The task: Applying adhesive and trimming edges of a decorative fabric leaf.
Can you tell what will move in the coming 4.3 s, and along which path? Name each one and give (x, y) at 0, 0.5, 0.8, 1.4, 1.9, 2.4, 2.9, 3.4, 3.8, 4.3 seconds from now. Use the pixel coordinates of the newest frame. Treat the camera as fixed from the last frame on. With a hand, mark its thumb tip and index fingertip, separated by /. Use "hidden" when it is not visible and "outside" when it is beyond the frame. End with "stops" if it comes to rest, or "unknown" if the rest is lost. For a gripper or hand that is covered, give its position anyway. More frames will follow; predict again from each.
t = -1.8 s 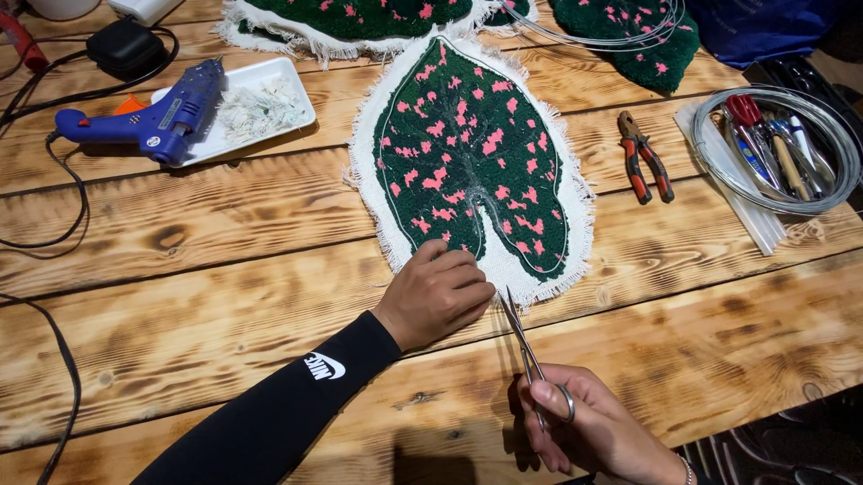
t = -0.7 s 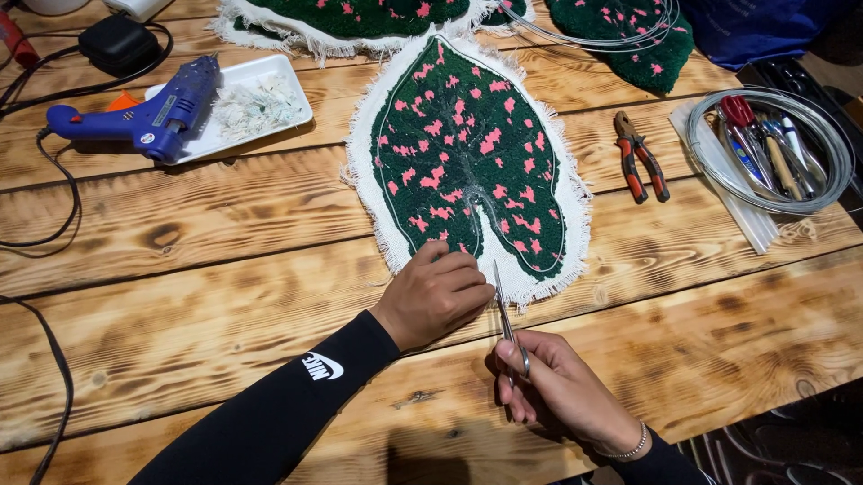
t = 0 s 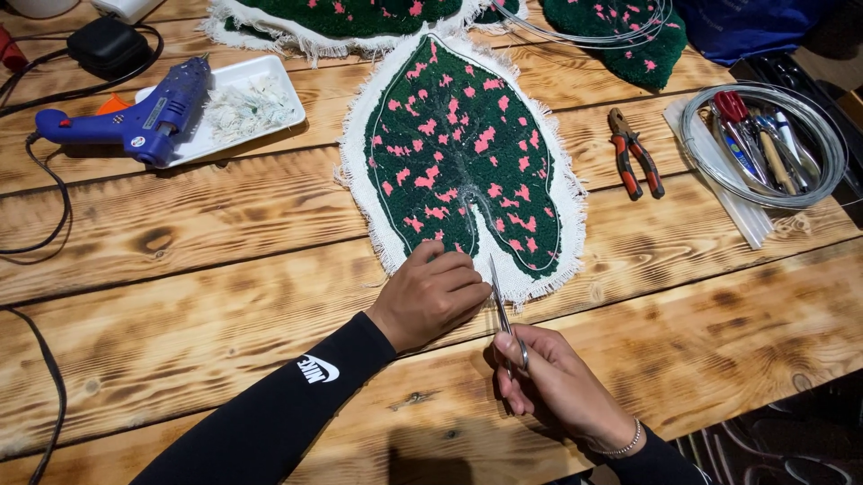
metal scissors: (503, 317) (499, 310) (498, 310) (504, 304) (503, 293) (503, 286) (502, 280) (502, 273) stops
right hand: (501, 335)/(504, 368) (496, 328)/(500, 361) (493, 332)/(496, 358) (499, 324)/(502, 348) (500, 312)/(502, 340) (500, 307)/(506, 333) (499, 299)/(504, 326) (501, 291)/(503, 316) stops

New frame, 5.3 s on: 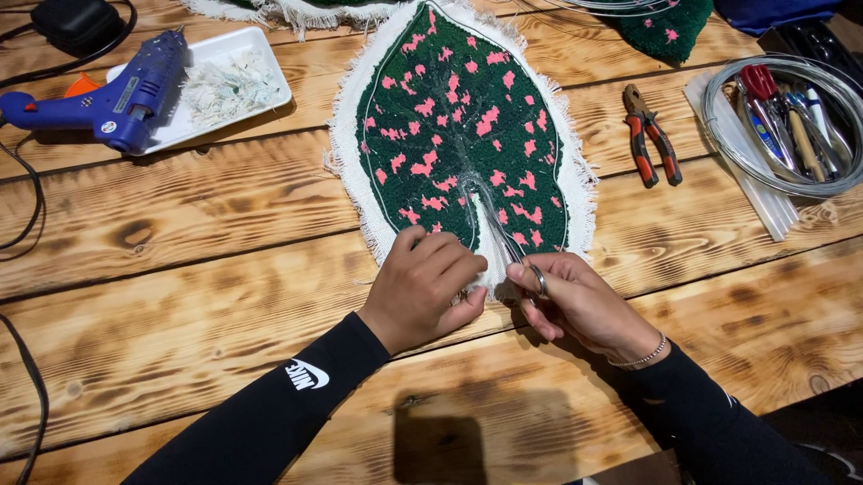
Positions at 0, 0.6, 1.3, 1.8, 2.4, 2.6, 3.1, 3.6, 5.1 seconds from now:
metal scissors: (512, 252) (510, 249) (503, 245) (501, 251) (502, 247) (501, 244) (503, 245) (500, 244) (528, 205)
green and pink fabric leaf with white fringe: (461, 143) (461, 146) (460, 144) (459, 144) (459, 144) (460, 144) (458, 144) (458, 144) (462, 160)
left hand: (482, 288)/(479, 269) (468, 276)/(461, 265) (470, 282)/(462, 266) (470, 284)/(462, 269) (469, 282)/(461, 268) (469, 284)/(461, 268) (469, 284)/(463, 267) (470, 287)/(462, 269) (376, 203)/(365, 174)
right hand: (516, 267)/(523, 297) (510, 262)/(518, 292) (502, 263)/(506, 288) (497, 269)/(506, 293) (500, 263)/(506, 288) (499, 261)/(502, 284) (502, 265)/(508, 287) (499, 261)/(505, 285) (526, 239)/(510, 241)

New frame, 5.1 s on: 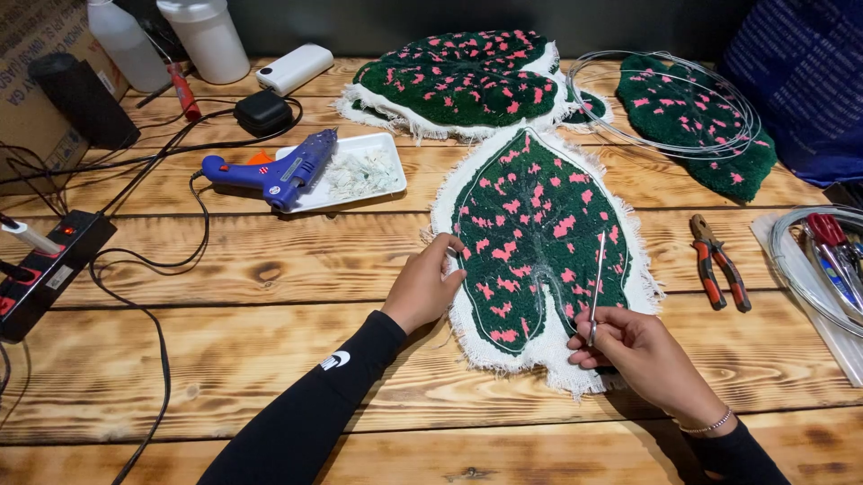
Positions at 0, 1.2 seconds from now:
metal scissors: (596, 296) (578, 401)
left hand: (464, 275)/(458, 250) (514, 353)/(516, 341)
right hand: (593, 327)/(576, 327) (576, 433)/(594, 451)

